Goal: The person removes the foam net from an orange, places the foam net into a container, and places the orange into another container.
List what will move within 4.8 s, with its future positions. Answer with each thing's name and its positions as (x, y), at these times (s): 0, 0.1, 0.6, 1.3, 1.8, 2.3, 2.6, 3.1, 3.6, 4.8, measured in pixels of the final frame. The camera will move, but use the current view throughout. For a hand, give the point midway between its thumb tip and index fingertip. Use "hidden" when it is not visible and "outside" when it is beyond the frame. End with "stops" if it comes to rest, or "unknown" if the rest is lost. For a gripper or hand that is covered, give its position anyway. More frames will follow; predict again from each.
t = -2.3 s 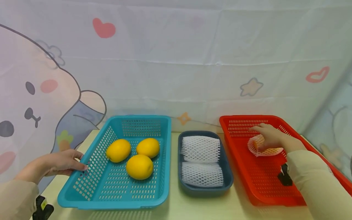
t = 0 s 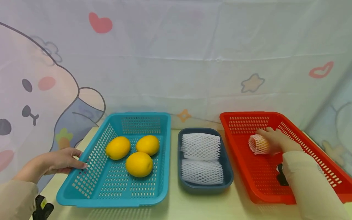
yellow-orange citrus fruit: (266, 144) (266, 144) (265, 144) (265, 145) (262, 139) (261, 136) (259, 135) (256, 131) (249, 129) (232, 127)
white foam net sleeve: (262, 144) (262, 144) (262, 144) (264, 146) (261, 140) (259, 137) (257, 136) (255, 132) (248, 130) (231, 128)
right hand: (254, 143) (254, 143) (252, 143) (255, 144) (252, 140) (250, 137) (249, 136) (247, 133) (240, 131) (225, 128)

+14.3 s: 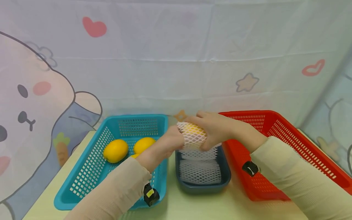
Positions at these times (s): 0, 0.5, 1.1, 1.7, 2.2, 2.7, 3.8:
yellow-orange citrus fruit: (193, 134) (194, 134) (192, 134) (190, 135) (187, 134) (185, 136) hidden
left hand: (189, 135) (188, 134) (184, 133) stops

